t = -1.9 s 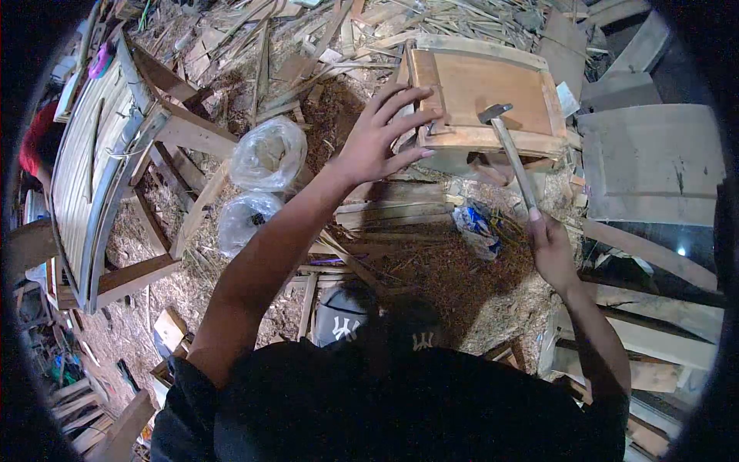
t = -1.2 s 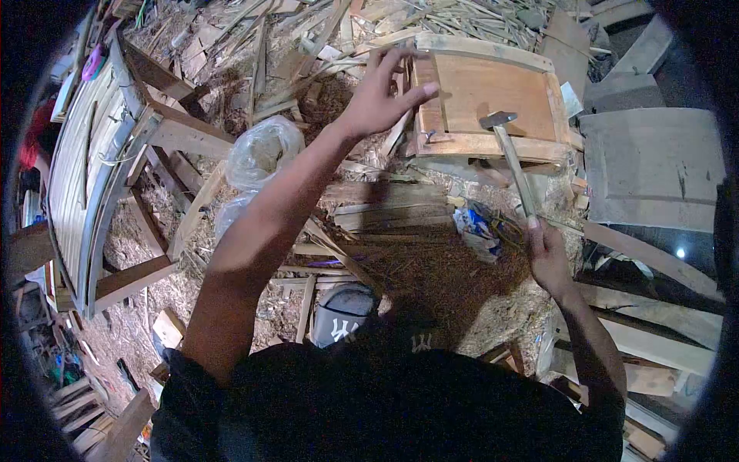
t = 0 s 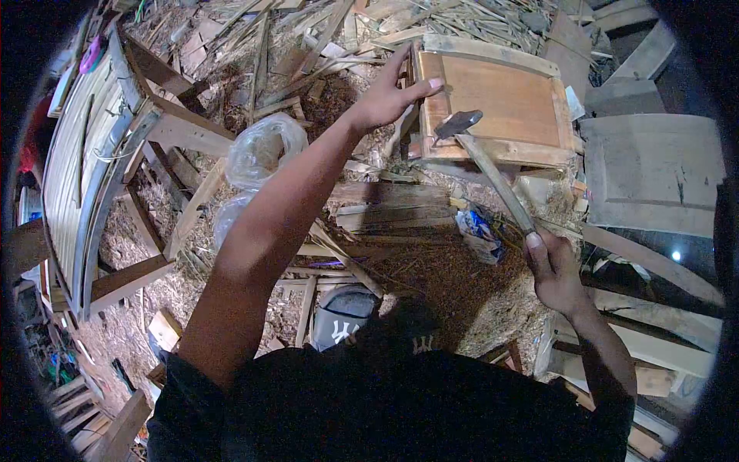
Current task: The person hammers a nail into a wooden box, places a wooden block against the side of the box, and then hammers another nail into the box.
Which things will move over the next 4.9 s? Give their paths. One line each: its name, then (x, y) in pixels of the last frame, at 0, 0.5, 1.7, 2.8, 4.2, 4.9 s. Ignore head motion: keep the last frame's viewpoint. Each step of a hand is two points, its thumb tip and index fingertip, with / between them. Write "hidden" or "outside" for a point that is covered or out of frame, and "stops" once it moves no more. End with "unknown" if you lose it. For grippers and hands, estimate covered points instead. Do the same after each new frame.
hammer with wooden handle: (494, 177) (497, 180) (497, 182) (508, 173) (591, 144) (522, 163)
right hand: (531, 230)/(528, 246) (540, 232)/(532, 229) (540, 232)/(538, 226) (548, 232)/(550, 236) (576, 229)/(573, 235) (550, 233)/(549, 232)

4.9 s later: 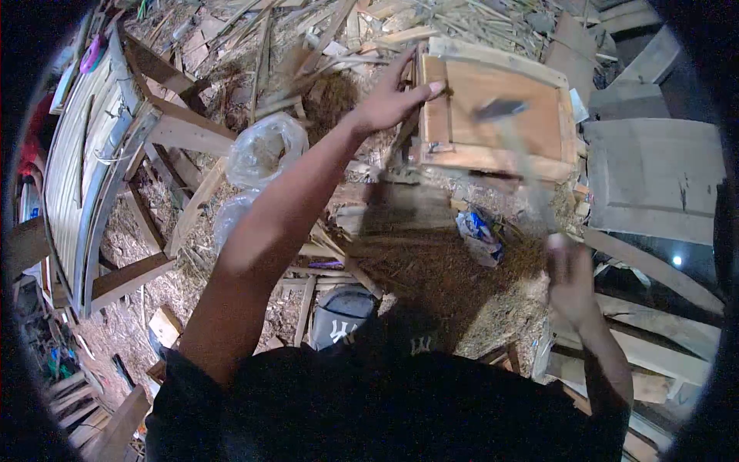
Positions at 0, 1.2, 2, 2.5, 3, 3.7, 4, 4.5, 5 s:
hammer with wooden handle: (523, 167) (521, 170) (555, 141) (644, 171) (496, 190) (527, 182) (658, 187) (493, 187) (545, 156)
right hand: (549, 239)/(549, 237) (550, 242)/(549, 238) (560, 238)/(558, 240) (593, 242)/(570, 236) (539, 240)/(544, 240) (556, 242)/(549, 235) (607, 245)/(585, 237) (536, 239)/(539, 243) (565, 232)/(560, 234)

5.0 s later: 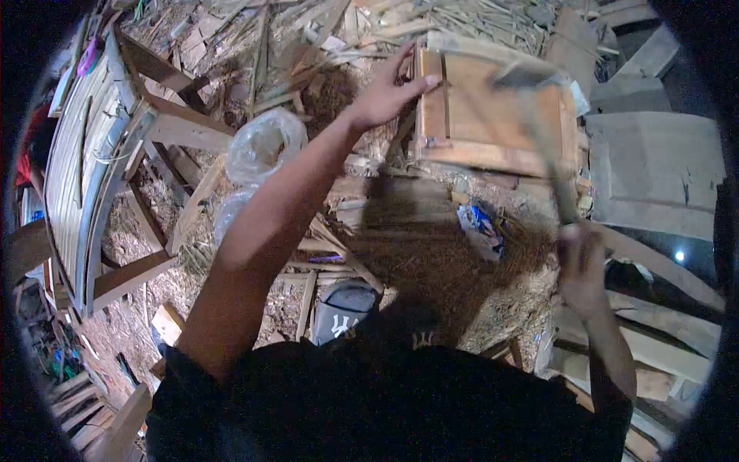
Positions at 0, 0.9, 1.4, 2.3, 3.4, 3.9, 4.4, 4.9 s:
hammer with wooden handle: (546, 148) (511, 125) (529, 109) (529, 114) (516, 127) (517, 125) (527, 117) (521, 126)
wooden box: (494, 102) (498, 102) (505, 95) (500, 97) (499, 104) (501, 102) (509, 97) (505, 101)
left hand: (434, 84)/(412, 43) (423, 76)/(409, 52) (422, 53)/(421, 40) (399, 73)/(405, 70) (370, 115)/(374, 109) (428, 159)/(440, 105) (447, 153)/(475, 119) (441, 168)/(464, 125)
right hand: (566, 225)/(562, 227) (533, 176)/(544, 146) (544, 160)/(553, 134) (547, 159)/(554, 133) (539, 172)/(545, 146) (539, 171)/(546, 145) (545, 163)/(555, 139) (543, 169)/(550, 143)

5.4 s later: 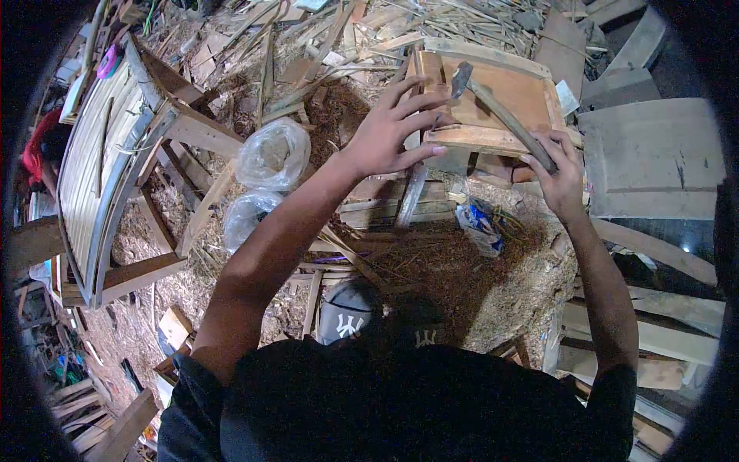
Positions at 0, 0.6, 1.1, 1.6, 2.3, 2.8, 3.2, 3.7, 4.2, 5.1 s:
hammer with wooden handle: (508, 118) (515, 120) (505, 157) (499, 156) (535, 110) (523, 107) (535, 114) (520, 203) (482, 222) (482, 222)
long reddish-brown wooden plank: (493, 169) (493, 169) (493, 169) (493, 169) (493, 169) (493, 169) (493, 169) (493, 169) (493, 169) (447, 151)
left hand: (439, 147)/(451, 114) (442, 147)/(457, 118) (440, 154)/(447, 121) (438, 164)/(455, 134) (437, 145)/(458, 114) (416, 133)/(428, 94) (394, 166)/(399, 144) (397, 166)/(398, 147) (404, 166)/(408, 149) (406, 154)/(392, 110)
right hand: (532, 156)/(536, 132) (539, 162)/(540, 137) (537, 216)/(532, 199) (545, 210)/(534, 179) (535, 165)/(543, 139) (537, 145)/(543, 123) (541, 158)/(549, 131) (540, 224)/(547, 215) (506, 176)/(514, 174) (471, 177)/(479, 149)

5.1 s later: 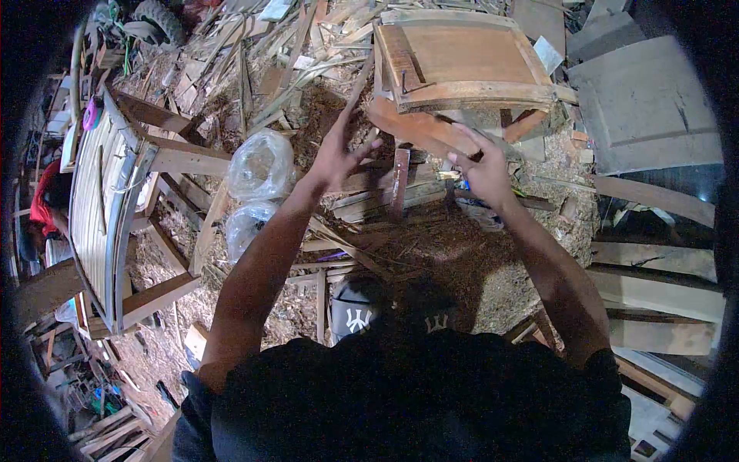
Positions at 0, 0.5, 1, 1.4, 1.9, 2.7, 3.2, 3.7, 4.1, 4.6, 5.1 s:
long reddish-brown wooden plank: (421, 129) (410, 131) (414, 126) (414, 123) (358, 101) (364, 98) (363, 93) (348, 104) stops
short dark wooden block: (400, 180) (400, 180) (400, 180) (400, 180) (408, 160) (413, 128) (412, 126) (410, 124) (409, 132) (400, 141) (396, 141)
left hand: (381, 141)/(360, 100) (382, 141)/(370, 111) (380, 141)/(367, 116) (376, 138)/(371, 115) (326, 128)/(317, 110) (337, 116)/(330, 97) (352, 125)/(350, 105) (401, 136)/(395, 109) (399, 136)/(394, 114) (393, 139)/(394, 120) (386, 139)/(392, 115)
right hand: (454, 152)/(457, 122) (447, 148)/(447, 122) (455, 136)/(463, 115) (421, 165)/(431, 155) (398, 157)/(408, 145) (401, 128)/(410, 120) (395, 131)/(409, 130) (400, 129)/(412, 122) (473, 116)/(471, 105) (460, 120)/(448, 92) (457, 121)/(449, 93)

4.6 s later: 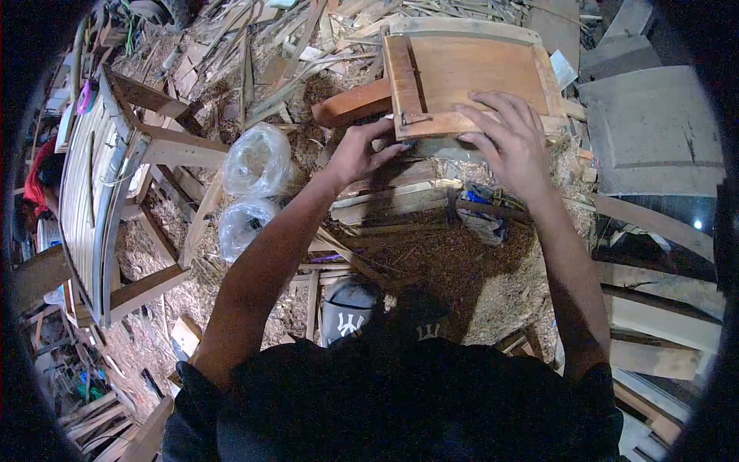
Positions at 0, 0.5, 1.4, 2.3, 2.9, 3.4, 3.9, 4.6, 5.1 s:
left hand: (399, 144)/(403, 124) (392, 143)/(402, 119) (393, 142)/(398, 124) (391, 138)/(395, 119) (393, 143)/(397, 121) (392, 149)/(382, 109) (414, 144)/(420, 88) (409, 147)/(420, 95) (406, 145)/(417, 95)
right hand: (474, 132)/(465, 103) (470, 134)/(466, 104) (469, 134)/(464, 105) (461, 133)/(466, 101) (458, 136)/(464, 104) (457, 137)/(463, 107) (457, 138)/(463, 106) (457, 141)/(462, 106) (494, 212)/(502, 196)

